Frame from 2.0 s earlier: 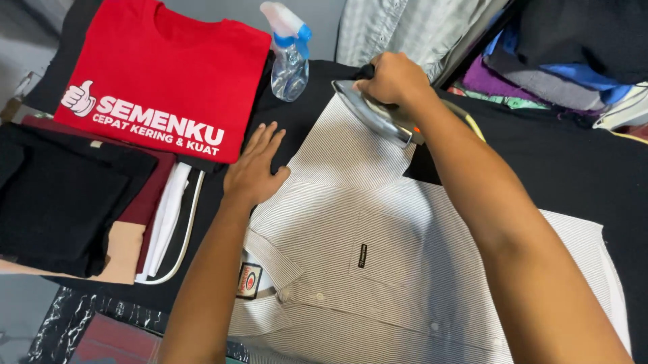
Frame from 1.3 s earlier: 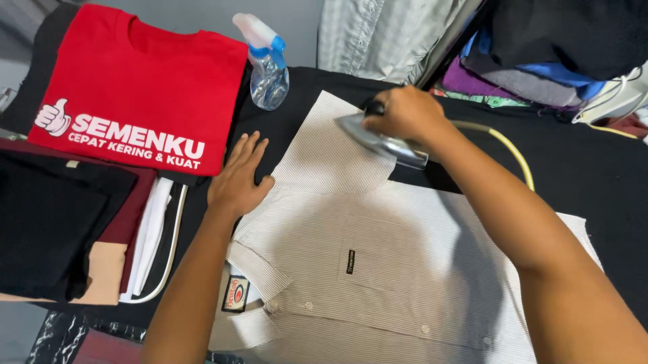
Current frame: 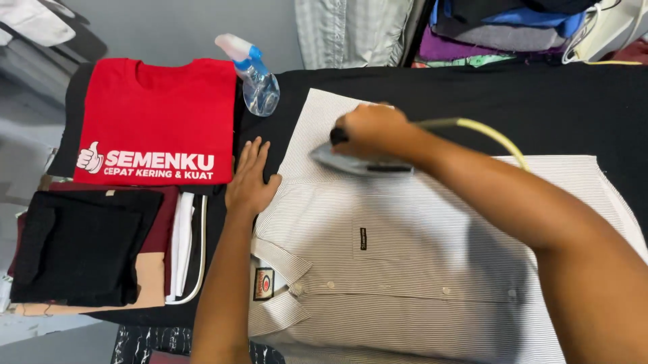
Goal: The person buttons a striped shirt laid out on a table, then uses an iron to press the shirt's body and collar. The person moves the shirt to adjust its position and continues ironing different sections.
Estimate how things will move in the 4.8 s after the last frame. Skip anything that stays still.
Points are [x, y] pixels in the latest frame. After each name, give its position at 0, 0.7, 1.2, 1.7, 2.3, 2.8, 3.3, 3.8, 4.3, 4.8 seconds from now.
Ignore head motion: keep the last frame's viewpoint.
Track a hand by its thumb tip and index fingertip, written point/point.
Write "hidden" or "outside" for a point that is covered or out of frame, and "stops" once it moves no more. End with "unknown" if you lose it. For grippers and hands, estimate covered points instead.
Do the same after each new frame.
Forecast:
chrome iron with black handle: [364, 157] [371, 154] [348, 141] [346, 123] [341, 117] [336, 132] [323, 159] [316, 164] [329, 144] [341, 117]
right hand: [336, 150]/[345, 137] [350, 138]/[362, 128] [322, 134]/[332, 119] [326, 110]/[338, 101] [318, 100]/[330, 91] [312, 126]/[323, 115] [303, 157]/[310, 146] [294, 164]/[300, 151] [304, 137]/[311, 125] [321, 97]/[331, 89]

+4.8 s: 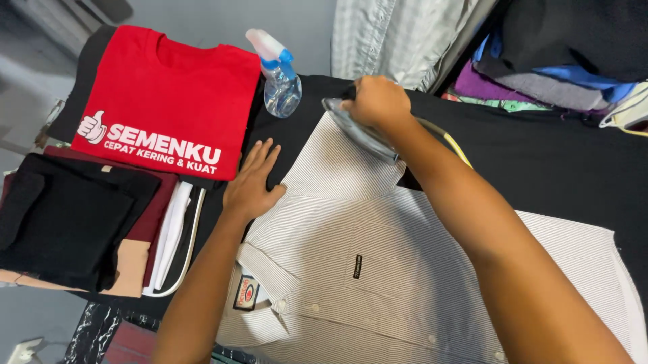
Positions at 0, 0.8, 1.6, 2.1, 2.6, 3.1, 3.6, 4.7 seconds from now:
chrome iron with black handle: [362, 128] [363, 123] [369, 141] [397, 144] [405, 153] [404, 154] [363, 196] [326, 184]
right hand: [346, 105]/[357, 98] [345, 100]/[358, 92] [349, 122]/[361, 116] [380, 128]/[391, 120] [387, 151]/[392, 140] [385, 151]/[392, 142] [345, 193]/[348, 176] [304, 178]/[315, 164]

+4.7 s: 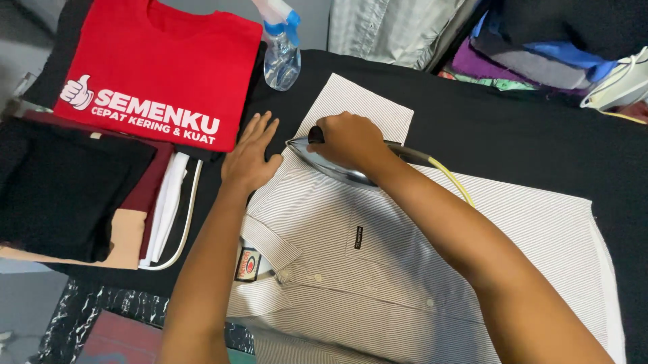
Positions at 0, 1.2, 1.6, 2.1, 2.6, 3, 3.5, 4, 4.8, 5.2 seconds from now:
chrome iron with black handle: [334, 160] [340, 142] [369, 223] [494, 246] [571, 258] [578, 284] [592, 274] [612, 247] outside outside
left hand: [277, 158]/[276, 121] [281, 159]/[276, 120] [285, 160]/[282, 122] [270, 169]/[266, 135] [413, 226]/[400, 178] [467, 257]/[452, 208] [489, 251]/[469, 198] [493, 217]/[485, 176] [492, 210]/[475, 169] [492, 207]/[473, 167]
right hand: [313, 152]/[323, 139] [322, 117]/[333, 111] [350, 211]/[361, 199] [478, 224]/[493, 218] [571, 233]/[589, 234] [558, 275]/[570, 267] [587, 254]/[606, 253] [615, 213]/[647, 229] outside outside

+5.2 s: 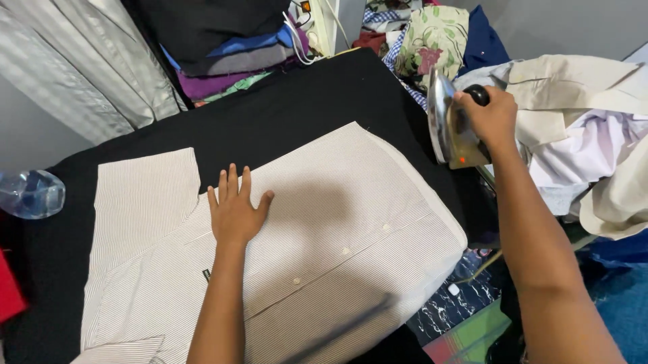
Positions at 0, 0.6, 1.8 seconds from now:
chrome iron with black handle: [456, 121] [456, 124] [457, 140]
left hand: [272, 189]/[246, 169] [268, 189]/[242, 170] [253, 211]/[230, 190]
right hand: [461, 94]/[474, 103] [476, 120]/[476, 136] [466, 148]/[499, 141]

